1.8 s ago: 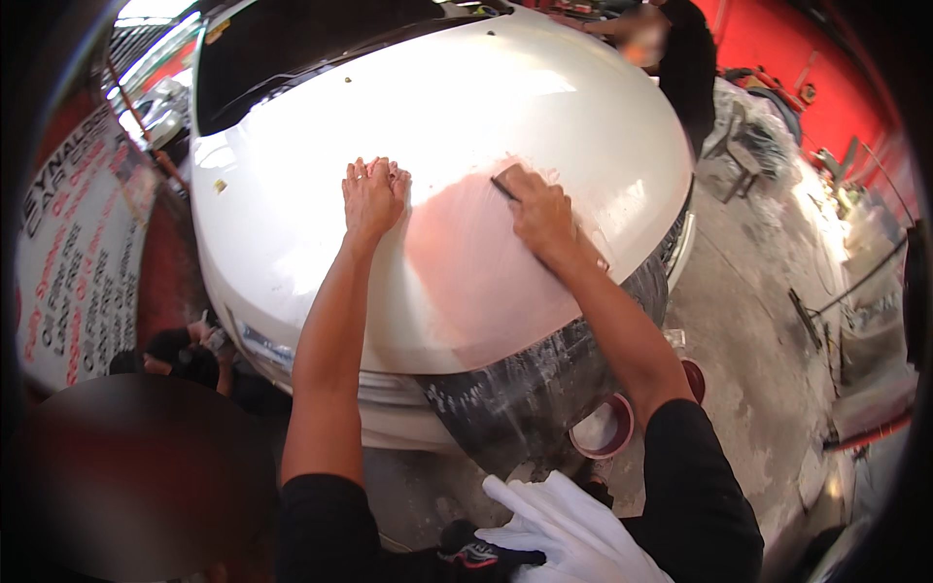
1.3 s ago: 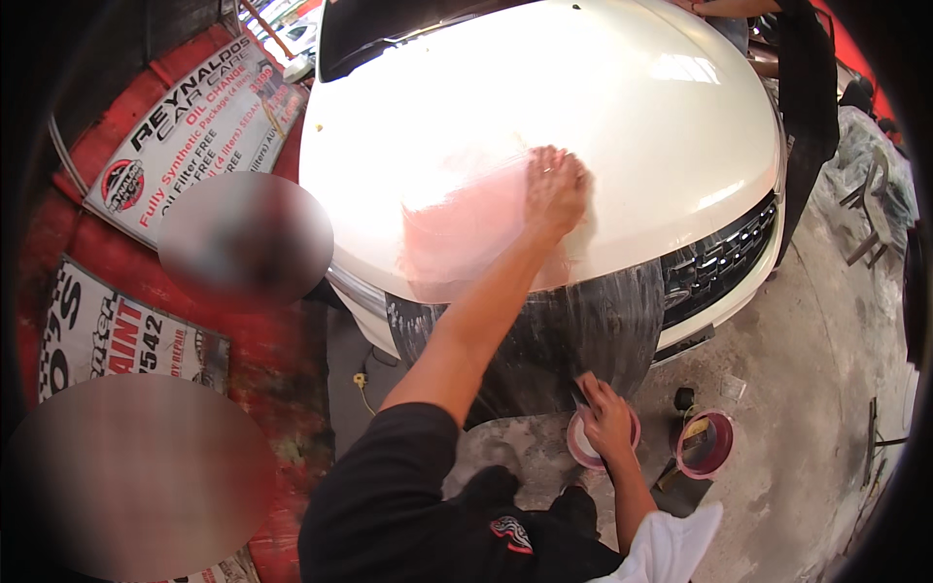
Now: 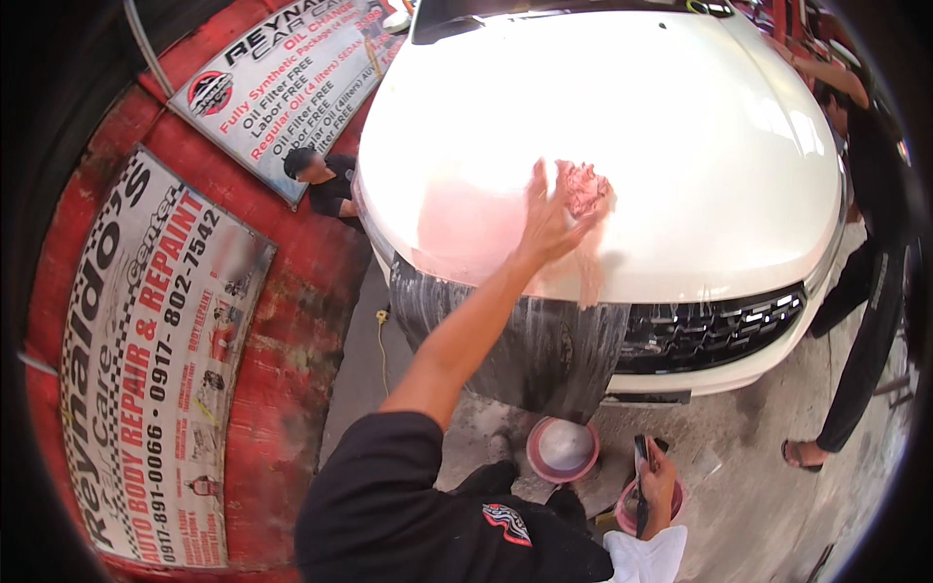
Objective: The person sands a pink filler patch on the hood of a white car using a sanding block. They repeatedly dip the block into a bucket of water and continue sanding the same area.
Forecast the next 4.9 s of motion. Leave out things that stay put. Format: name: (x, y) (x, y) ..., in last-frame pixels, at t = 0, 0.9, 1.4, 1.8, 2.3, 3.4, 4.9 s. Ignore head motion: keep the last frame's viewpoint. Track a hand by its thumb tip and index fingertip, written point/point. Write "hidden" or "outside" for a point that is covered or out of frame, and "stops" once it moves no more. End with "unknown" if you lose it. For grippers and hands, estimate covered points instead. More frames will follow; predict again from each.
long wooden sanding block: (643, 474) (633, 462) (626, 453) (653, 527) (626, 549) (590, 547) (604, 482)
yellow-backed sandpaper sheet: (639, 474) (629, 459) (622, 448) (648, 524) (621, 545) (590, 547) (598, 484)
left hand: (588, 209)/(556, 164) (546, 120)/(522, 104) (518, 256)/(500, 219) (506, 301)/(492, 263) (505, 328)/(491, 287) (599, 526)/(611, 489) (565, 457)/(568, 448)
right hand: (642, 463)/(649, 441) (628, 515)/(644, 501) (624, 454)/(639, 437) (681, 516)/(687, 508) (666, 536)/(664, 522) (623, 526)/(610, 519) (600, 476)/(616, 468)

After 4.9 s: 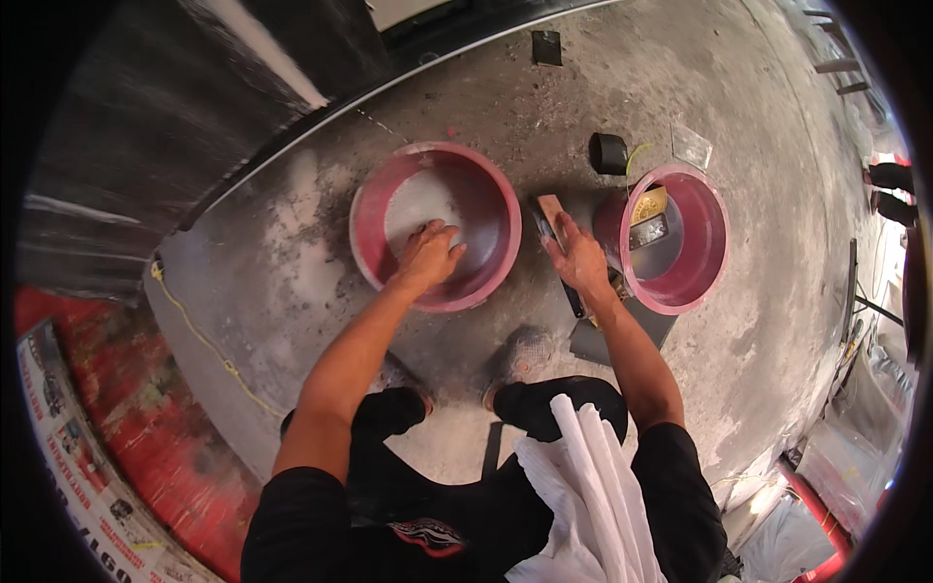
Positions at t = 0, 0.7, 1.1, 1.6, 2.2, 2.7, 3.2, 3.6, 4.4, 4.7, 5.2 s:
long wooden sanding block: (563, 251) (565, 246) (536, 228) (530, 245) (581, 249) (614, 262) (578, 267) (604, 320) (608, 331) hidden hidden
yellow-backed sandpaper sheet: (555, 259) (554, 246) (517, 232) (510, 248) (485, 226) (555, 256) (540, 266) (571, 286) (558, 302) stops
yellow-backed sandpaper sheet: hidden hidden hidden hidden (557, 243) (597, 254) (553, 262) (558, 258) (483, 232) (452, 240) (449, 239)
left hand: (459, 247)/(454, 230) (492, 248)/(495, 229) (522, 235)/(513, 227) (519, 256)/(518, 234) (469, 221)/(458, 159) (536, 253)/(551, 228) (546, 250)/(550, 257) (556, 248)/(553, 251) (474, 237)/(484, 214) (428, 223)/(442, 199) (398, 212)/(418, 189)
right hand: (549, 242)/(566, 213) (553, 257)/(573, 228) (520, 260)/(555, 209) (515, 272)/(548, 219) (585, 263)/(571, 224) (610, 276)/(613, 232) (571, 289)/(587, 246) (591, 345)/(612, 323) (600, 337)/(618, 320) (481, 243)/(482, 200) (494, 224)/(459, 217)

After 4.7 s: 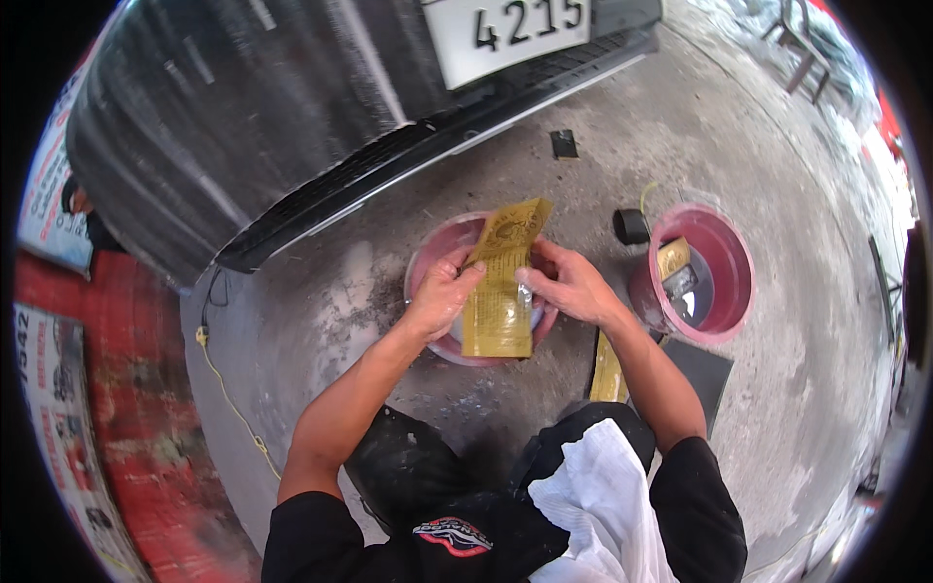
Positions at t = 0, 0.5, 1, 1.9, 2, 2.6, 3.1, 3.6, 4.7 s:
yellow-backed sandpaper sheet: (500, 280) (497, 282) (485, 290) (486, 290) (508, 258) (549, 239) (559, 237) (507, 303) (487, 276)
small brown sanding block: hidden hidden hidden hidden hidden hidden hidden (484, 278) (504, 253)
left hand: (478, 263)/(489, 245) (452, 249)/(468, 235) (475, 249)/(481, 247) (475, 239)/(486, 248) (479, 227)/(490, 232) (512, 302)/(506, 297) (506, 290)/(506, 277) (474, 273)/(471, 236) (470, 230)/(500, 214)
right hand: (526, 276)/(524, 245) (536, 264)/(505, 259) (512, 254)/(510, 244) (498, 274)/(500, 273) (528, 247)/(529, 248) (565, 233)/(568, 238) (574, 231)/(574, 236) (499, 296)/(498, 277) (492, 282)/(510, 241)

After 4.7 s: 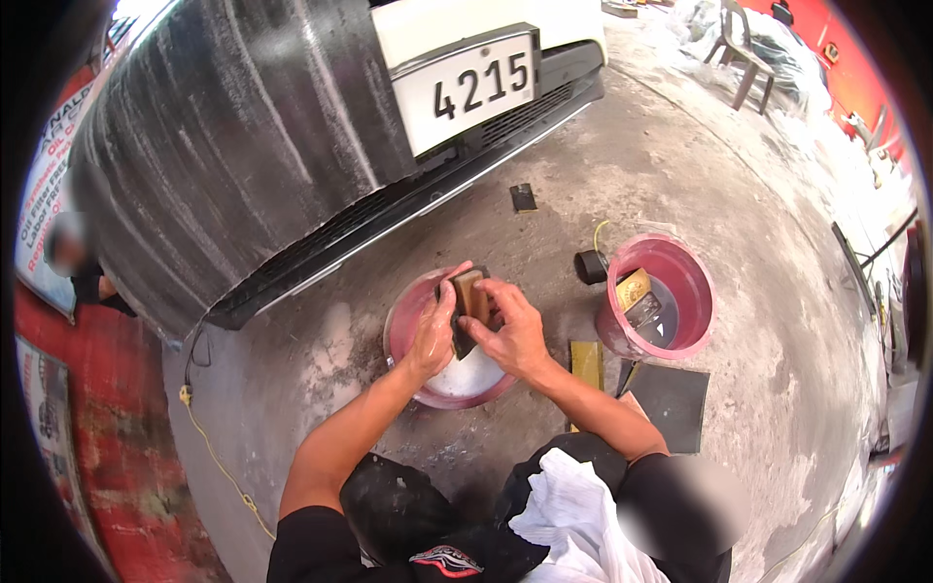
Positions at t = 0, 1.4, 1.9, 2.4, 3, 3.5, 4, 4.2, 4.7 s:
pink rag: hidden outside outside outside outside outside outside (161, 5) (377, 268)
yellow-backed sandpaper sheet: (461, 321) (465, 313) (476, 328) (504, 319) (499, 332) (510, 404) (559, 400) (507, 423) (512, 452)
small brown sanding block: (474, 299) (462, 308) (476, 321) (509, 314) (501, 326) (517, 399) (565, 395) (513, 418) (516, 452)
left hand: (442, 281)/(468, 265) (466, 302)/(463, 291) (462, 307)/(468, 298) (470, 332)/(461, 315) (461, 340)/(460, 333) outside outside (156, 34)/(164, 17) (398, 285)/(407, 266)
right hand: (465, 326)/(478, 288) (464, 325)/(465, 297) (464, 337)/(470, 314) (492, 316)/(499, 304) (489, 326)/(494, 315) (500, 380)/(510, 379) (545, 384)/(551, 383) (501, 398)/(504, 399) (513, 431)/(514, 433)

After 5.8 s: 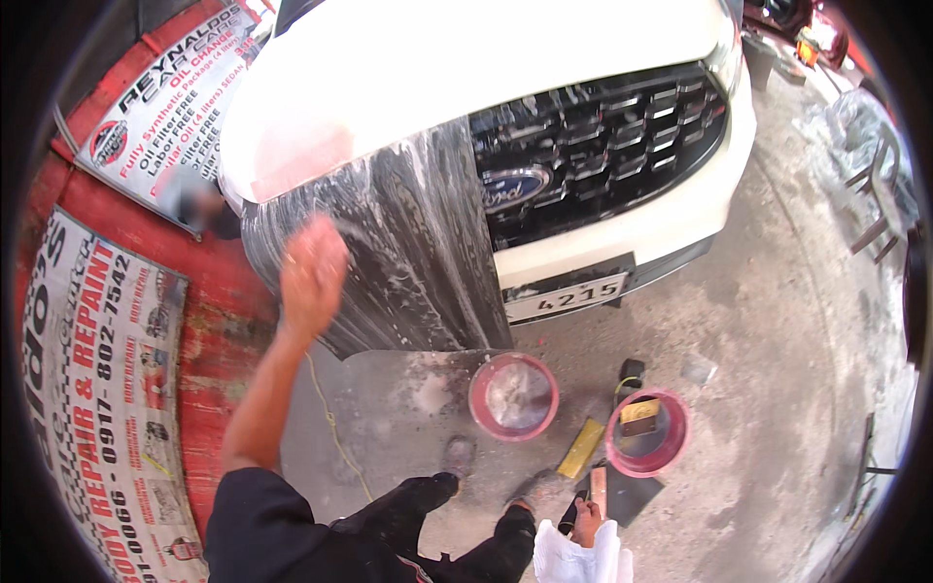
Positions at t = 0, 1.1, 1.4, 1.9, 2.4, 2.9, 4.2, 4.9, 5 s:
pink rag: (319, 238) (327, 52) (318, 64) (447, 8) (266, 124) (324, 136) (226, 135) (216, 147) (218, 143)
yellow-backed sandpaper sheet: (573, 513) (523, 498) (521, 504) (578, 500) (575, 497) (489, 382) (306, 172) (311, 178) (295, 181)
small brown sanding block: (576, 513) (526, 500) (524, 506) (582, 502) (579, 498) (493, 383) (306, 170) (311, 176) (295, 179)
left hand: (338, 254)/(331, 227) (372, 62)/(370, 46) (359, 69)/(340, 50) (502, 41)/(497, 20) (295, 125)/(288, 116) (359, 166)/(359, 136) (266, 132)/(260, 120) (259, 131)/(253, 123) (261, 126)/(256, 118)
right hand: (576, 500)/(580, 503) (518, 486)/(541, 488) (515, 491)/(540, 493) (581, 491)/(599, 492) (580, 487)/(600, 484) (480, 369)/(514, 353) (321, 189)/(290, 181) (325, 187)/(296, 182) (309, 195)/(281, 188)

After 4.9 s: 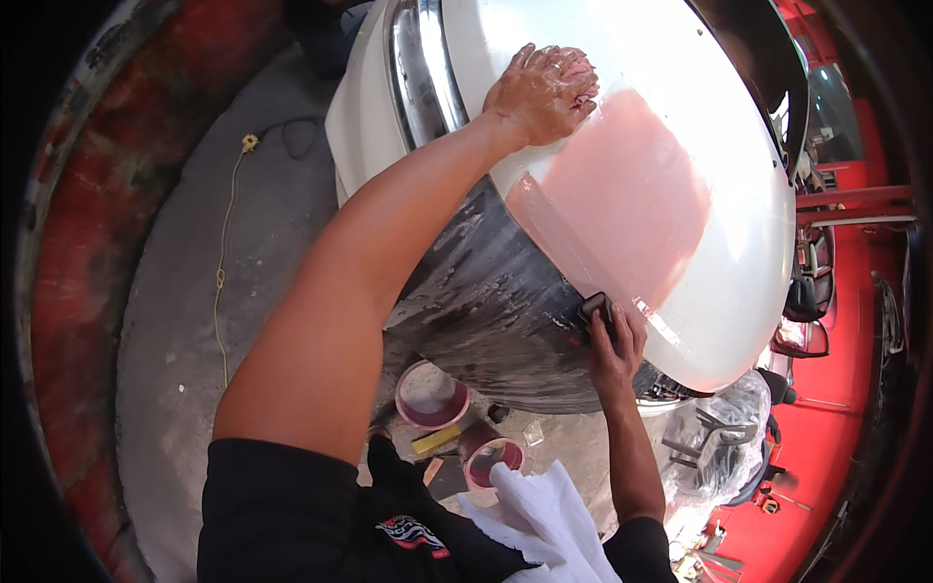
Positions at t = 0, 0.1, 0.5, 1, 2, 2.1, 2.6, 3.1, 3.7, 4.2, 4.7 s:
yellow-backed sandpaper sheet: (599, 315) (579, 272) (567, 250) (551, 239) (580, 230) (586, 238) (613, 313) (561, 247) (586, 292) (552, 195) (568, 257)
small brown sanding block: (601, 315) (581, 272) (570, 251) (553, 240) (582, 231) (588, 239) (615, 312) (564, 247) (589, 292) (554, 196) (571, 257)
right hand: (590, 322)/(587, 295) (568, 294)/(563, 257) (563, 288)/(559, 248) (559, 284)/(556, 256) (587, 281)/(588, 244) (587, 290)/(589, 251) (598, 316)/(601, 292) (556, 289)/(549, 248) (569, 307)/(569, 274) (553, 244)/(546, 201) (549, 271)/(546, 230)

